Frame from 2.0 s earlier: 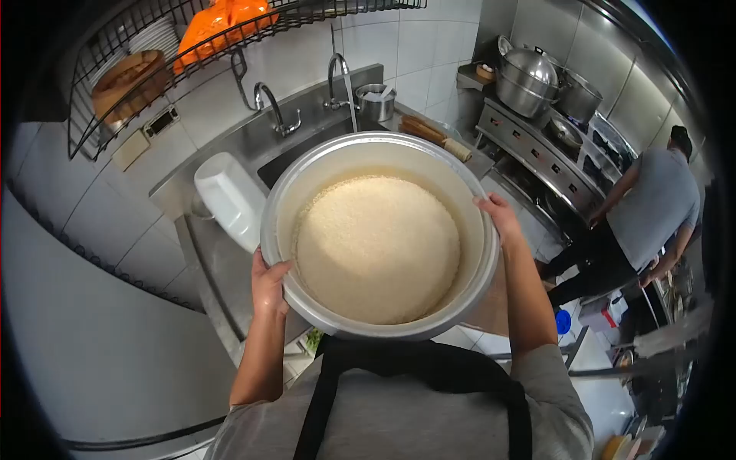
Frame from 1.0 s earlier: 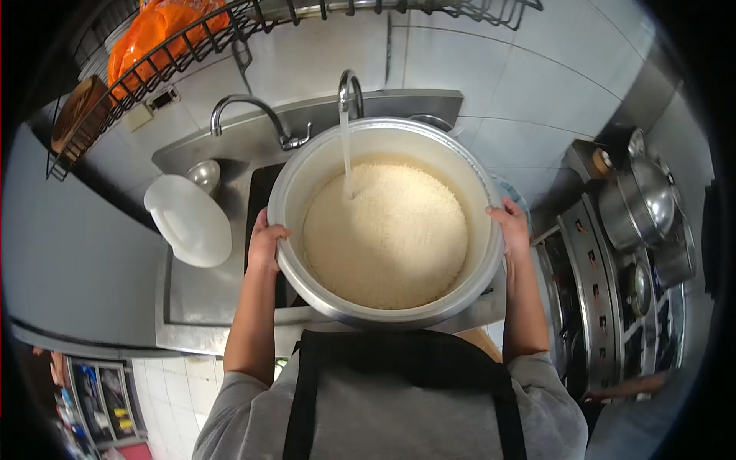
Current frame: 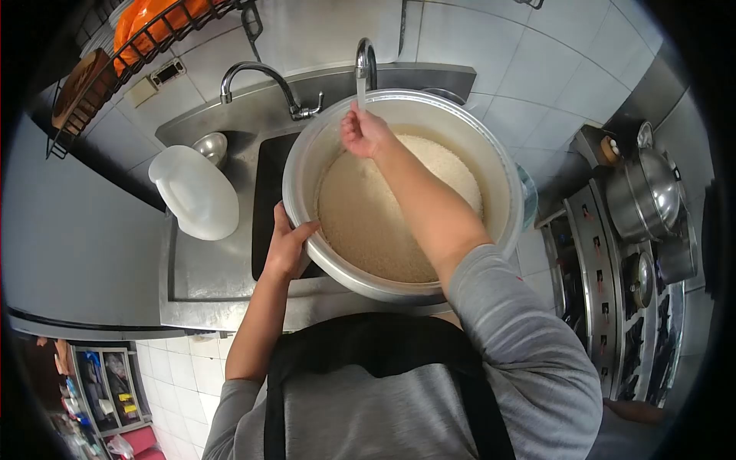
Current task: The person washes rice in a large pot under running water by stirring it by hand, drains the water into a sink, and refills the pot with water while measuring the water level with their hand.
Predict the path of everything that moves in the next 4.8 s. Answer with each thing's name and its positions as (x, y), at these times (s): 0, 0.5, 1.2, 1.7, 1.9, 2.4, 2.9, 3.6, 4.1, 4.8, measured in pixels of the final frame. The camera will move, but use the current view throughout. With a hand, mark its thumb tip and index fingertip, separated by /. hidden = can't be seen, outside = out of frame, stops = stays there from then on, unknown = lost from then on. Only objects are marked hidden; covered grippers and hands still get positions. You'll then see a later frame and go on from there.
large metal pot: (403, 197) (402, 197) (402, 197) (400, 203) (402, 205) (401, 203) (392, 204) stops
white rice: (391, 213) (397, 208) (397, 208) (394, 217) (400, 208) (401, 204) (404, 201) (403, 204) (402, 203) (422, 196)
left hand: (316, 222)/(300, 199) (328, 135)/(327, 135) (348, 170)/(360, 155) (318, 215)/(292, 200) (319, 225)/(295, 205) (318, 225)/(294, 203) (315, 227)/(289, 204) stops
right hand: (352, 109)/(343, 121) (434, 126)/(431, 125) (439, 128)/(433, 125) (405, 145)/(401, 143) (390, 137)/(388, 135) (400, 244)/(379, 219) (369, 164)/(368, 151) (332, 161)/(335, 164) (439, 247)/(403, 238) (428, 155)/(430, 151)

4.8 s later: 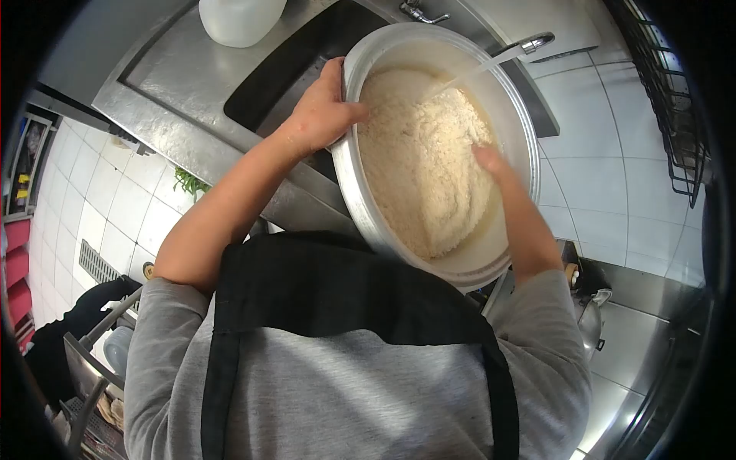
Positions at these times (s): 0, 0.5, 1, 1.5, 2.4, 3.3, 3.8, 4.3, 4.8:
right hand: (470, 144)/(470, 142) (460, 179)/(462, 191) (470, 97)/(466, 106) (433, 214)/(413, 195) (382, 183)/(377, 163) (442, 145)/(452, 134) (441, 169)/(420, 185) (405, 88)/(412, 86) (436, 236)/(428, 207)

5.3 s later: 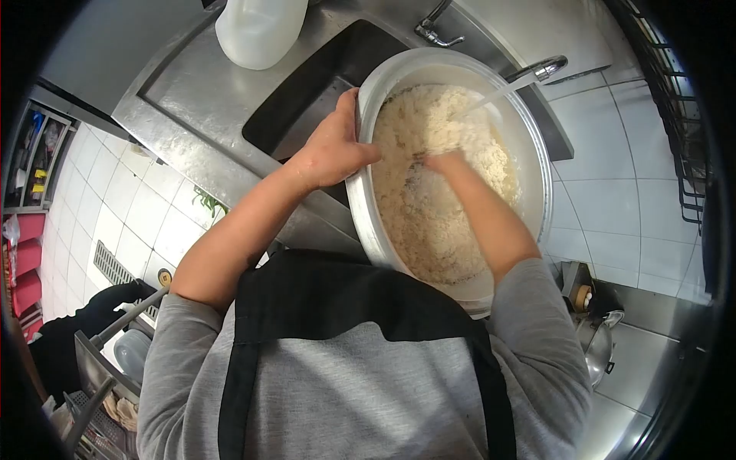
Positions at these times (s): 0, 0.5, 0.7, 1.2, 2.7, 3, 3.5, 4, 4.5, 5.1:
right hand: (411, 149)/(416, 138) (469, 227)/(467, 225) (443, 186)/(416, 197) (418, 106)/(431, 105) (451, 206)/(445, 210) (436, 153)/(419, 153) (417, 122)/(421, 114) (488, 116)/(479, 120) (425, 220)/(419, 202) (395, 195)/(407, 170)

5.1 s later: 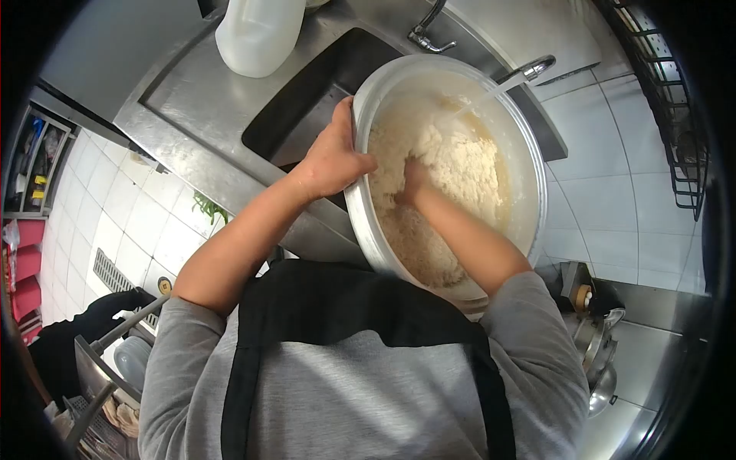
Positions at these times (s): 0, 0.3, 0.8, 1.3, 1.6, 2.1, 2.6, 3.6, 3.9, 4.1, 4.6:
right hand: (391, 198)/(403, 174) (458, 165)/(456, 149) (438, 194)/(417, 197) (418, 103)/(430, 102) (426, 185)/(422, 150) (395, 233)/(401, 196) (462, 161)/(468, 162) (418, 114)/(427, 116) (430, 209)/(426, 171) (434, 268)/(422, 231) (431, 159)/(436, 143)

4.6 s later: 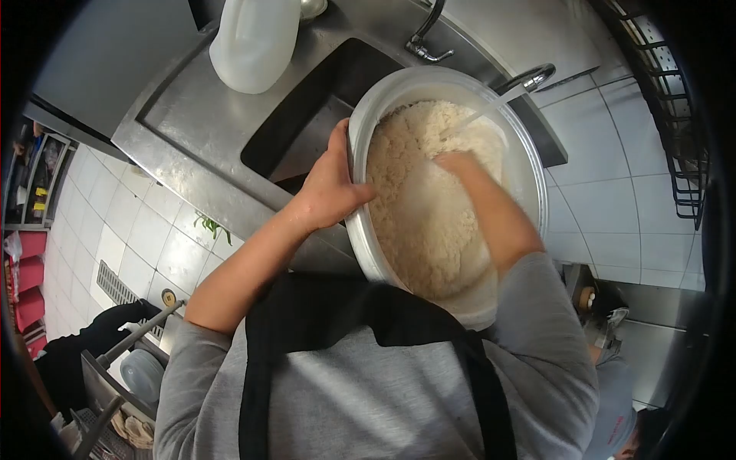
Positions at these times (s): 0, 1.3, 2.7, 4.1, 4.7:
right hand: (431, 171)/(435, 154) (390, 152)/(398, 135) (436, 223)/(429, 233) (429, 283)/(427, 263) (464, 176)/(474, 175)

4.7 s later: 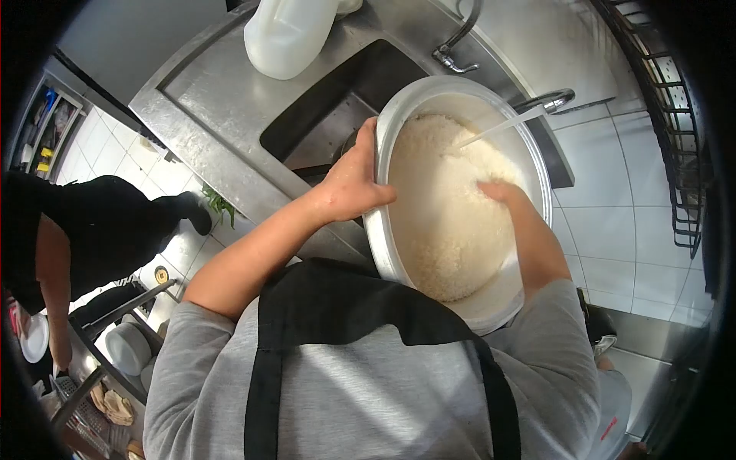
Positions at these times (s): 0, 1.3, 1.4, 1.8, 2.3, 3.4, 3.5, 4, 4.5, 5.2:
large metal pot: (458, 206) (430, 213) (435, 213) (439, 219) (435, 214) (456, 208) stops
white rice: (451, 208) (462, 209) (473, 189) (463, 191) (473, 182) (445, 206) (440, 204) (451, 209) (449, 202) (447, 212)
right hand: (474, 186)/(483, 187) (435, 181)/(433, 151) (460, 208)/(455, 175) (416, 227)/(404, 200) (474, 167)/(473, 160) (467, 129)/(464, 133) (441, 135)/(451, 131) (455, 277)/(447, 243) (401, 185)/(409, 177) (439, 240)/(426, 250)

